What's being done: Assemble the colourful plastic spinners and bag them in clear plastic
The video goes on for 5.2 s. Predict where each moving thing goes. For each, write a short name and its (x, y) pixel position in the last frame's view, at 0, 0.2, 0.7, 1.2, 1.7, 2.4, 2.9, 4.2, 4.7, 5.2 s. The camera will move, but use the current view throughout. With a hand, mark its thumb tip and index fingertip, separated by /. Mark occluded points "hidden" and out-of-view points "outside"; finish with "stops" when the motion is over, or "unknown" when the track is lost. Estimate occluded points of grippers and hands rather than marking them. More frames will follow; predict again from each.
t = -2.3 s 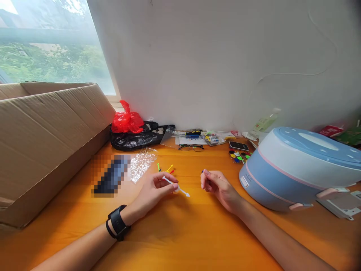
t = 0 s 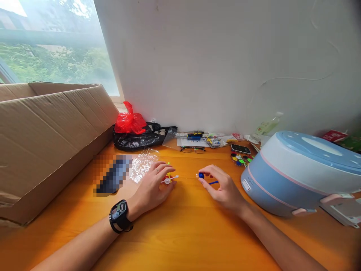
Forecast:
blue round spinner base: (201, 175) (192, 195) (193, 196) (190, 197) (189, 198) (189, 198) (190, 198) (190, 198) (187, 199) (183, 189)
blue spinner arrow: (213, 183) (213, 183) (214, 182) (202, 176) (189, 188) (190, 194) (190, 197) (191, 198) (185, 202) (185, 190)
left hand: (174, 180)/(177, 173) (179, 191)/(185, 187) (187, 211)/(199, 204) (185, 205)/(194, 206) (181, 192)/(186, 188) (180, 195)/(186, 199) (179, 198)/(182, 207) (188, 202)/(193, 195) (189, 194)/(189, 197) (187, 187)/(182, 193)
right hand: (201, 179)/(199, 176) (194, 195)/(190, 194) (221, 181)/(215, 180) (206, 178)/(207, 182) (192, 192)/(195, 188) (193, 195)/(195, 196) (192, 197)/(195, 199) (192, 195)/(194, 197) (191, 196)/(191, 197) (202, 196)/(199, 199)

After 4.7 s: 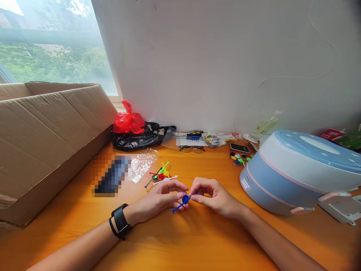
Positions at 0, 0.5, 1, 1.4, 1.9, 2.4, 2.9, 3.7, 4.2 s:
blue round spinner base: (186, 199) (182, 189) (179, 184) (180, 183) (181, 183) (187, 197) (188, 189) (186, 191) (186, 191)
blue spinner arrow: (183, 202) (183, 190) (180, 184) (181, 184) (182, 183) (186, 194) (187, 188) stops
clear plastic bag: (143, 164) (143, 164) (143, 164) (143, 164) (143, 164) (143, 164) (148, 159) (157, 147) (190, 183)
left hand: (187, 194)/(188, 196) (185, 187)/(180, 193) (183, 183)/(181, 185) (182, 181)/(181, 182) (184, 183)/(183, 180) (185, 195)/(186, 199) (155, 163)/(156, 159) (151, 159)/(153, 152) (176, 196)/(196, 197)
right hand: (190, 196)/(190, 197) (200, 195)/(198, 198) (206, 190)/(208, 213) (203, 185)/(202, 206) (195, 185)/(195, 192) (187, 199)/(183, 190) (190, 193)/(186, 187) (190, 198)/(183, 186) (196, 186)/(190, 172)

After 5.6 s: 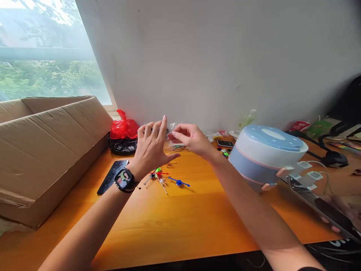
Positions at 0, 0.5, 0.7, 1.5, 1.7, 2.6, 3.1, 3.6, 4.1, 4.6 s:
clear plastic bag: (171, 134) (169, 141) (169, 143) (170, 149) (170, 148) (148, 135) (157, 137) (165, 142) (167, 141) (161, 140)
yellow plastic spinner: (170, 163) (170, 163) (170, 163) (170, 163) (170, 163) (173, 148) (174, 140) (168, 140) (163, 144) (157, 143)
left hand: (178, 152)/(168, 117) (173, 146)/(174, 120) (174, 146)/(176, 121) (169, 152)/(178, 128) (168, 152)/(177, 128) (148, 144)/(147, 124) (155, 147)/(159, 132) (170, 151)/(170, 137) (171, 149)/(171, 137) (168, 146)/(167, 133)
right hand: (171, 134)/(172, 139) (167, 131)/(159, 138) (165, 136)/(157, 138) (165, 137)/(161, 145) (164, 133)/(161, 143) (162, 161)/(161, 161) (175, 132)/(174, 131) (172, 130)/(170, 130) (174, 133)/(170, 134) (178, 177)/(178, 174)

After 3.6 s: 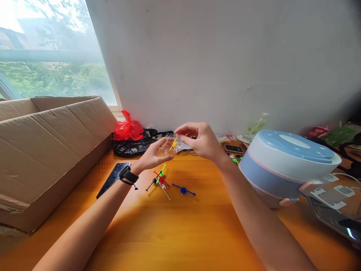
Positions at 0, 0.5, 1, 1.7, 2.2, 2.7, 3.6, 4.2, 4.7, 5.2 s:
blue round spinner base: (183, 190) (183, 190) (183, 190) (196, 156) (197, 136) (174, 145) (159, 147) (147, 137) (155, 141) (164, 137)
blue spinner arrow: (183, 189) (183, 189) (183, 189) (194, 156) (196, 134) (174, 145) (159, 147) (147, 137) (155, 141) (164, 137)
clear plastic bag: (170, 145) (172, 146) (165, 144) (170, 146) (168, 142) (174, 152) (163, 145) (153, 138) (161, 139) (171, 148)
yellow plastic spinner: (174, 144) (167, 148) (161, 147) (160, 150) (157, 149) (167, 156) (154, 149) (146, 144) (152, 148) (162, 151)
red plastic spinner: (162, 180) (162, 180) (162, 180) (162, 180) (162, 180) (162, 180) (163, 179) (164, 178) (176, 136) (170, 137)
left hand: (175, 156)/(175, 141) (176, 154)/(177, 140) (173, 150)/(172, 135) (168, 147)/(168, 131) (171, 146)/(169, 128) (178, 155)/(180, 139) (164, 148)/(169, 134) (157, 140)/(146, 123) (166, 144)/(156, 125) (173, 153)/(166, 131)
right hand: (179, 133)/(176, 133) (181, 137)/(176, 137) (183, 185)/(182, 181) (201, 148)/(197, 145) (211, 122)/(217, 120) (179, 141)/(179, 147) (158, 181)/(156, 184) (162, 173)/(155, 169) (194, 130)/(194, 126) (185, 140)/(180, 147)

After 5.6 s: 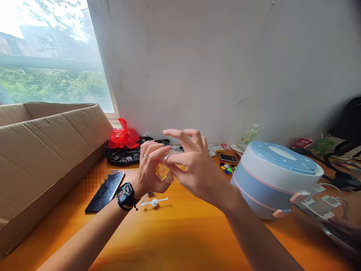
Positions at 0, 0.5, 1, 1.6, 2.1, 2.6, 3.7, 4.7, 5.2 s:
white plastic spinner: (155, 202) (155, 202) (160, 184) (170, 153) (169, 161) (169, 169) (170, 163) hidden hidden
clear plastic bag: (165, 169) (140, 134) (153, 140) (168, 156) (172, 161) (170, 160) (171, 159) (155, 155) (161, 160)
red plastic spinner: (149, 145) (136, 143) (145, 146) (158, 162) (162, 166) (166, 168) (165, 170) (147, 166) (153, 171)
green plastic spinner: (155, 187) (155, 187) (155, 187) (155, 187) (155, 187) (155, 187) (155, 187) (178, 165) (177, 151)
left hand: (173, 170)/(171, 148) (147, 141)/(138, 127) (158, 149)/(149, 129) (170, 164)/(169, 144) (175, 169)/(175, 147) (169, 154)/(170, 145) (165, 150)/(163, 153) (153, 146)/(148, 150) (162, 152)/(157, 155)
right hand: (172, 160)/(169, 173) (172, 174)/(168, 175) unknown

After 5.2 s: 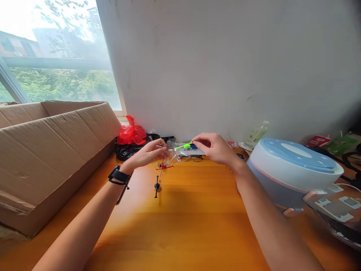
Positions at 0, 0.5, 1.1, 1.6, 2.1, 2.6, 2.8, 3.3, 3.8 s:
clear plastic bag: (169, 156) (175, 160) (178, 161) (178, 161) (178, 160) (178, 161) (179, 158) (169, 147) (160, 147)
red plastic spinner: (162, 166) (172, 169) (174, 172) (175, 172) (175, 170) (175, 170) (175, 168) (162, 160) (161, 155)
green plastic spinner: (187, 146) (181, 152) (175, 157) (178, 153) (177, 155) (174, 159) (176, 151) (159, 154) (153, 151)
left hand: (171, 148)/(165, 151) (174, 149)/(170, 151) (179, 149)/(174, 153) (179, 149)/(176, 153) (180, 148)/(176, 151) (181, 148)/(175, 151) (180, 146)/(174, 149) (165, 139)/(160, 143) (158, 137)/(153, 139)
right hand: (193, 142)/(190, 146) (186, 146)/(182, 147) (184, 151)/(182, 150) (186, 144)/(184, 146) (187, 146)/(185, 147) (182, 150)/(182, 153) (184, 144)/(184, 148) (191, 138)/(187, 141) unknown

